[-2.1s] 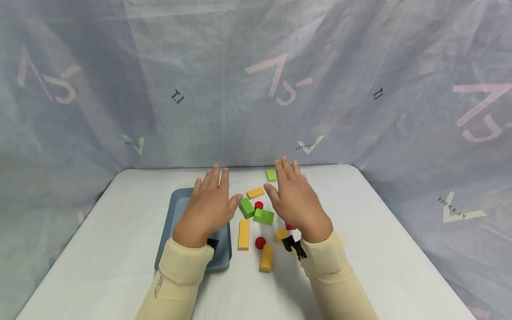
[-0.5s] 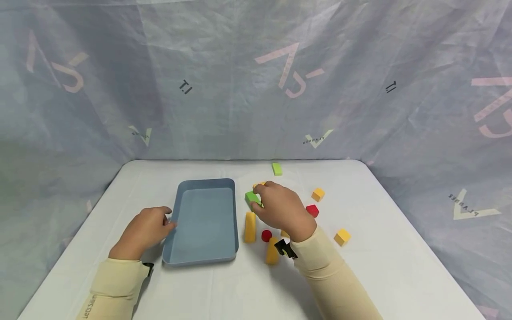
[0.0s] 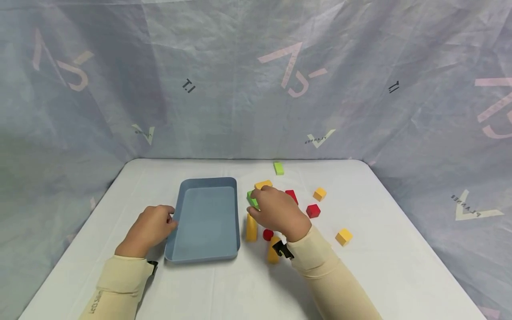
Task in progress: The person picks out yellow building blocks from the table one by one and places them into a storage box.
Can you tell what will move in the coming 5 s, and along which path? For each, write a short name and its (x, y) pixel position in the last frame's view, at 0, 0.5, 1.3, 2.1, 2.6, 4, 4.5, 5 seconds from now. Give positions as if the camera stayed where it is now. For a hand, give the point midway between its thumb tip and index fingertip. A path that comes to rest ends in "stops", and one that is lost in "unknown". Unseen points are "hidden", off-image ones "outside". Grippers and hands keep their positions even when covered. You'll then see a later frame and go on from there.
long yellow rectangular block: (252, 227) (252, 227) (252, 227) (251, 228) (250, 228) (248, 229) (248, 229) (255, 217)
right hand: (251, 205) (249, 209) (248, 218) (249, 226) (250, 233) (250, 235) (250, 235) (253, 221)

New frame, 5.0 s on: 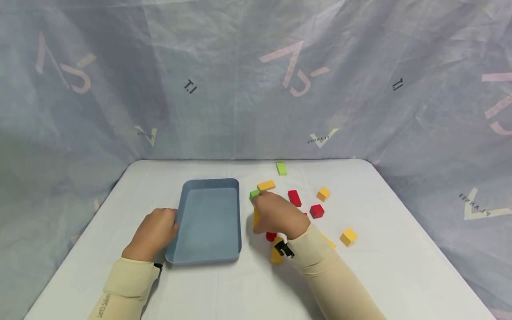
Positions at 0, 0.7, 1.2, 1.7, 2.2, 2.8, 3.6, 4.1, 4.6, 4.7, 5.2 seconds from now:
long yellow rectangular block: (257, 217) (250, 211) (237, 215) (226, 221) (225, 223) (227, 229) (228, 237) stops
right hand: (255, 221) (247, 210) (234, 215) (222, 221) (221, 223) (223, 229) (225, 239) stops

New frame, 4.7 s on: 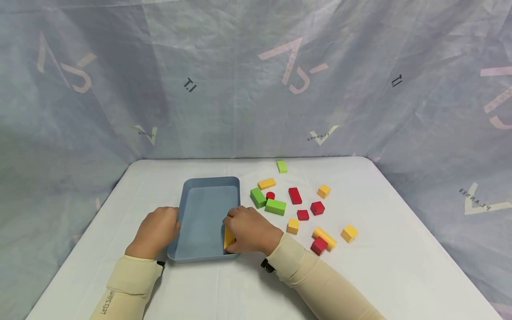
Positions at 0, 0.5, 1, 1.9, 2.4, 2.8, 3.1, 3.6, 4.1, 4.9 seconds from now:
right hand: (227, 239) (227, 240) (225, 239) (229, 217) (237, 205) (245, 197) (250, 193) (256, 189) (262, 187) (262, 185)

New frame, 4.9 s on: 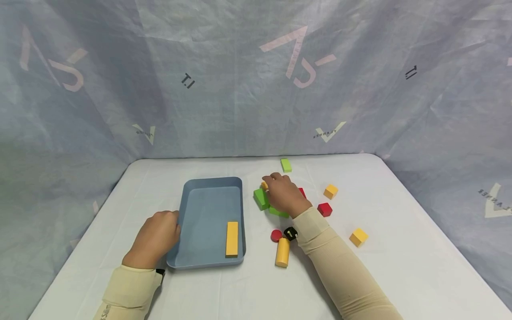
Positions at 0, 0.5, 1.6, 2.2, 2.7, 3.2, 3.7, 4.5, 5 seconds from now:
short flat yellow block: (268, 186) (267, 188) hidden hidden hidden hidden (246, 190) (235, 200) (229, 209)
right hand: (266, 186) (265, 189) (268, 195) (267, 198) (267, 193) (257, 184) (242, 195) (235, 205) (230, 214)

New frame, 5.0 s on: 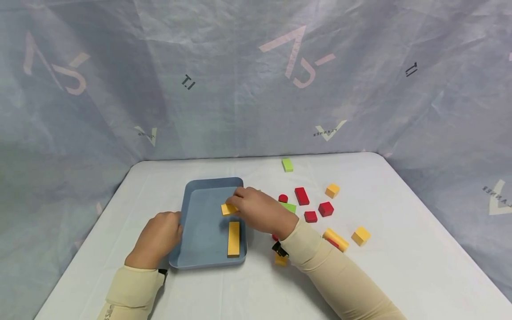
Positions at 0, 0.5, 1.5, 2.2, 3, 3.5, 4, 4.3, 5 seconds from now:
short flat yellow block: (230, 209) (228, 216) (229, 224) stops
right hand: (232, 214) (233, 218) (232, 223) (231, 226) (234, 227) stops

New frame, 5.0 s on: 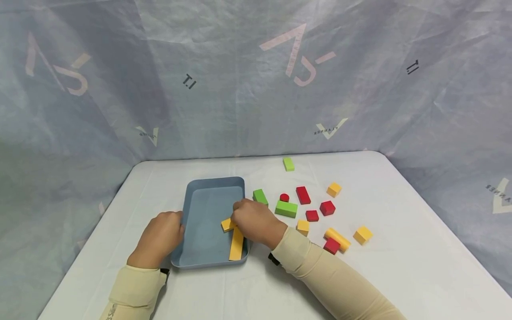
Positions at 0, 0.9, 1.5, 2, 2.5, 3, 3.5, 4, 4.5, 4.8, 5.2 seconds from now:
left hand: (179, 228) (179, 228) (178, 225) (181, 217) stops
right hand: (237, 224) (237, 218) (244, 212) (254, 205) (267, 194) (284, 183) (292, 181) (302, 179) (312, 176) (315, 176) (317, 179)

